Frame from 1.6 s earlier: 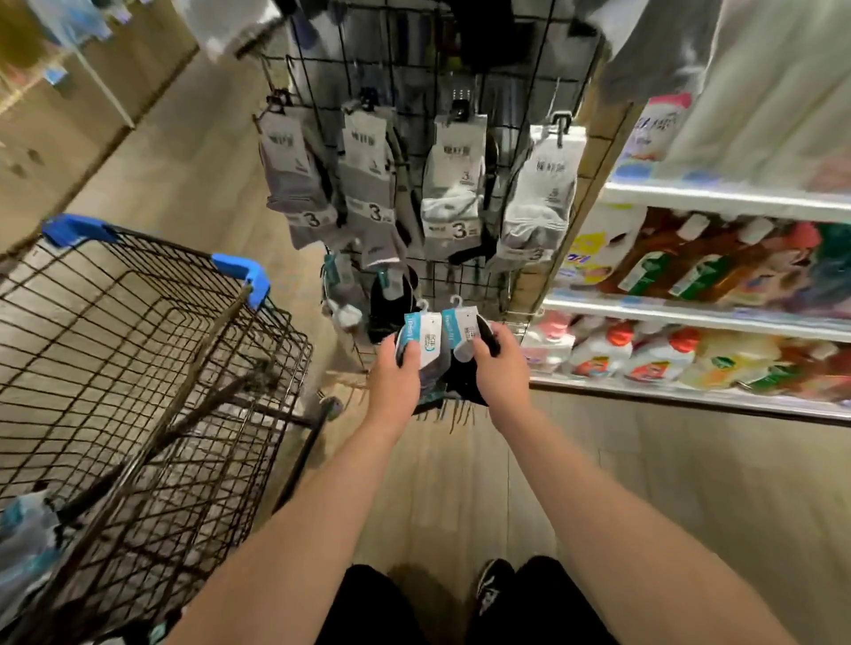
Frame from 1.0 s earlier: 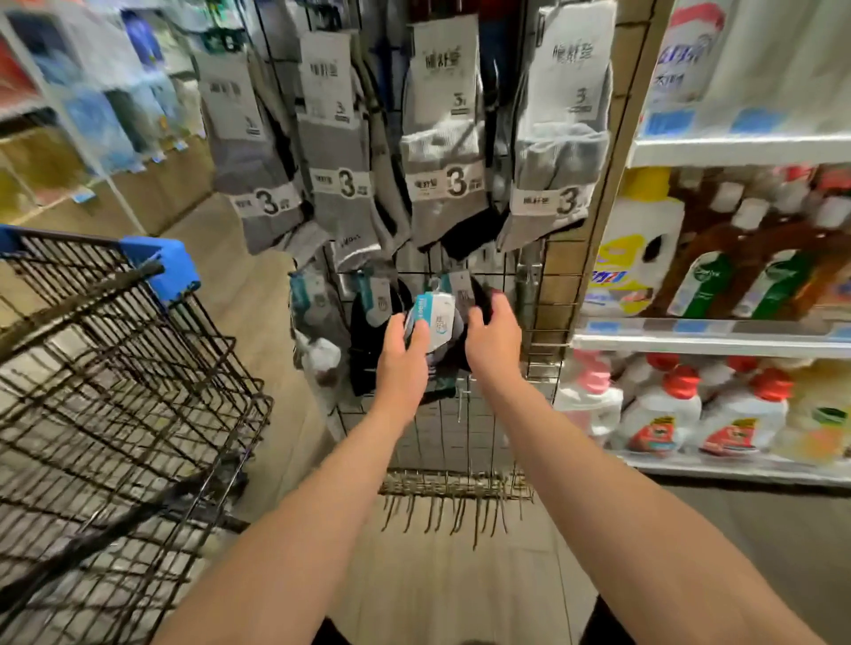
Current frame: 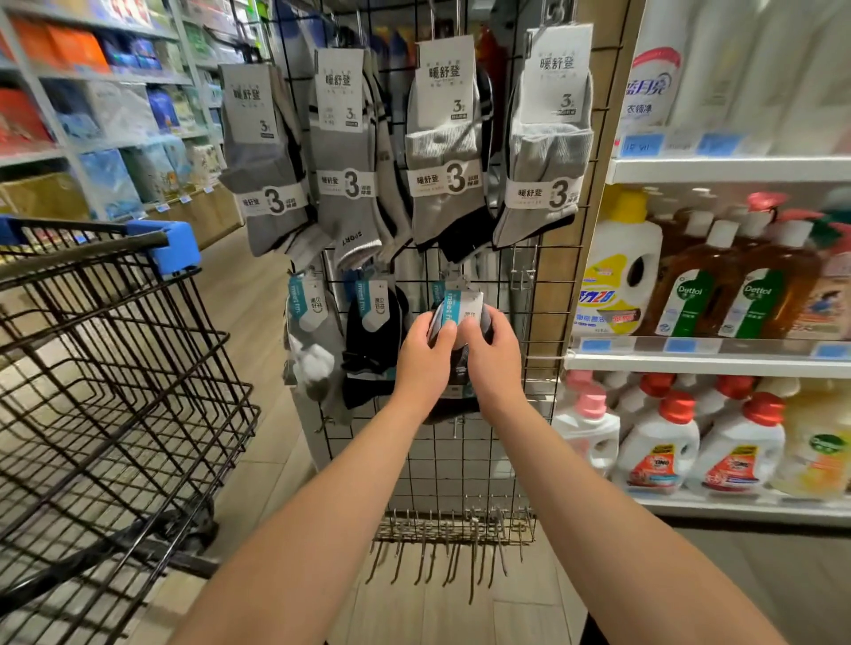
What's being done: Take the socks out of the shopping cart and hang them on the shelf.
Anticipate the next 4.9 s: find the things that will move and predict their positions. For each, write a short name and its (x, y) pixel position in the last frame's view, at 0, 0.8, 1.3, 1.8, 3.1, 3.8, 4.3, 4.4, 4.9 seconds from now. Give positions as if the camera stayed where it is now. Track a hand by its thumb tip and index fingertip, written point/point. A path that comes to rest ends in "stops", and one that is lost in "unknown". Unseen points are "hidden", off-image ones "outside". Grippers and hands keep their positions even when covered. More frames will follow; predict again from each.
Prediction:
left hand: (450, 321)/(452, 315) (435, 320)/(436, 306) (428, 319)/(423, 317) (49, 253)/(101, 273) outside outside outside outside outside
right hand: (469, 321)/(466, 309) (470, 322)/(472, 304) (470, 324)/(479, 316) (164, 196)/(135, 203) outside outside outside outside outside

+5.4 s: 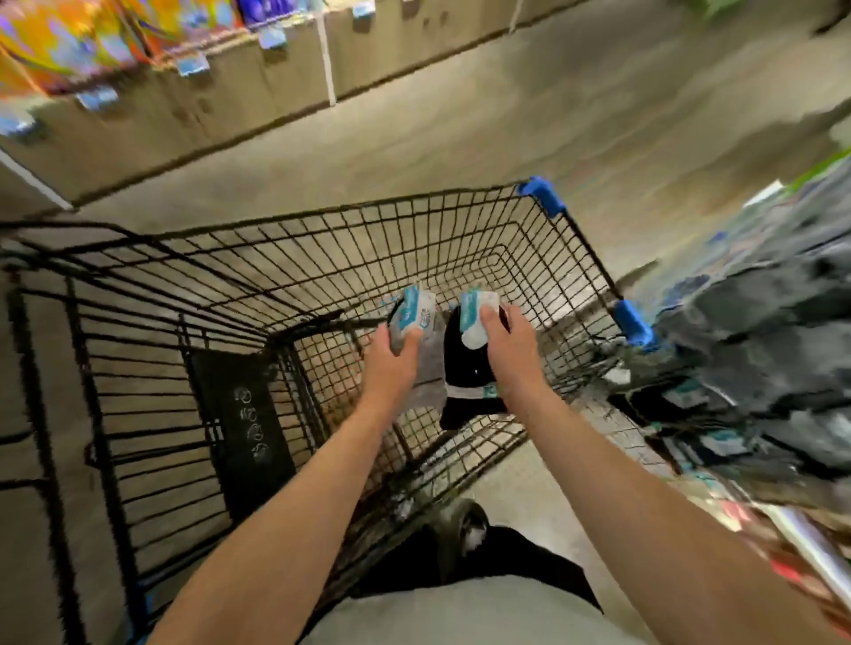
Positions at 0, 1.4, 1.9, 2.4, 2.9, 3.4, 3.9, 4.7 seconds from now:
light gray sock pack with teal label: (419, 346) (734, 498) (730, 478) (725, 479) (738, 495) (746, 484) (743, 468) (748, 467)
black sock pack with white and teal band: (471, 359) (780, 561) (757, 517) (778, 506) (780, 505) hidden hidden hidden
left hand: (418, 328)/(410, 328) (753, 504)/(742, 491) (743, 485)/(746, 477) (738, 493)/(741, 482) (753, 516)/(758, 504) (762, 506)/(771, 487) (752, 482)/(759, 462) (745, 491)/(754, 467)
right hand: (486, 306)/(482, 315) (806, 558)/(812, 543) (785, 503)/(794, 491) (781, 512)/(799, 503) (748, 521)/(763, 513) (774, 517)/(802, 513) (776, 509)/(804, 506) (760, 512)/(792, 512)

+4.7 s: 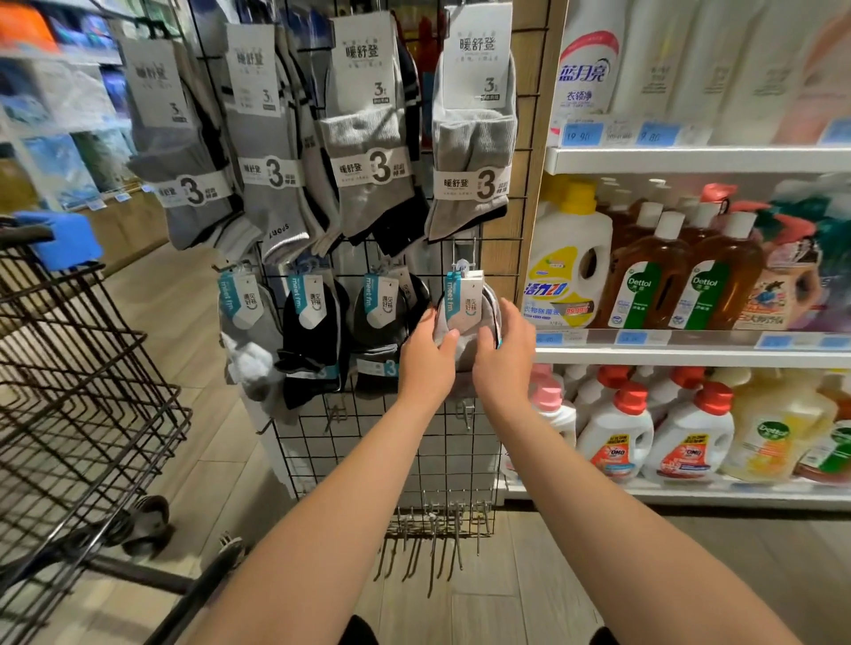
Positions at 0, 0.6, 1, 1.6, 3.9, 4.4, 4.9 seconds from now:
left hand: (450, 326)/(435, 303) (379, 322)/(361, 291) (381, 313)/(366, 291) (299, 317)/(278, 306) (264, 121)/(256, 116) (266, 136)/(239, 110) (350, 113)/(334, 88)
right hand: (485, 331)/(499, 302) (387, 313)/(428, 283) (406, 319)/(409, 300) (323, 312)/(341, 295) (275, 115)/(315, 123) (274, 122)/(311, 114) (372, 91)/(419, 89)

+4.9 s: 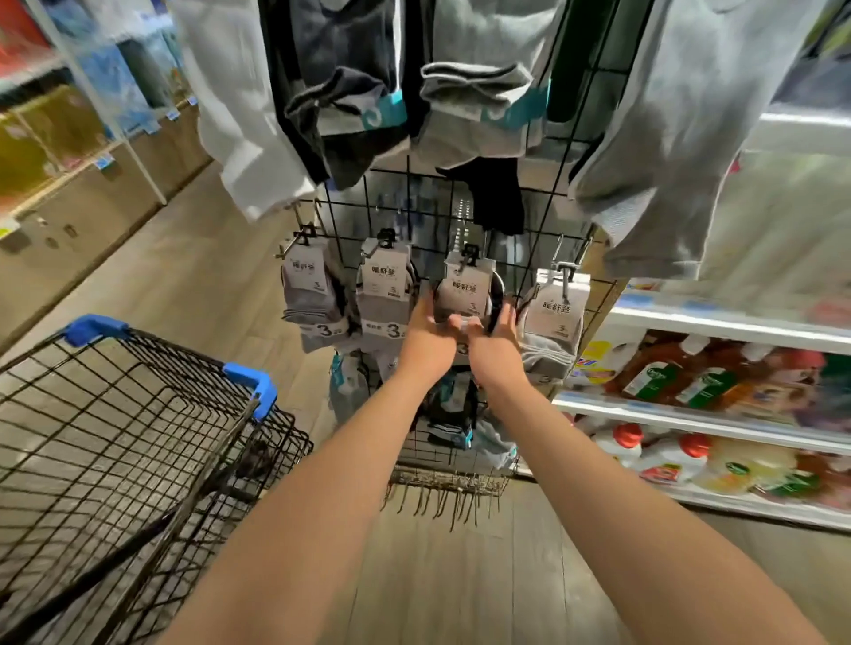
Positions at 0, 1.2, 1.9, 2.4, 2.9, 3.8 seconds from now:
left hand: (451, 329)/(438, 288) (461, 158)/(466, 136) (541, 24)/outside outside (356, 2)/outside outside
right hand: (470, 318)/(504, 294) (546, 195)/(536, 173) (567, 5)/outside outside outside outside

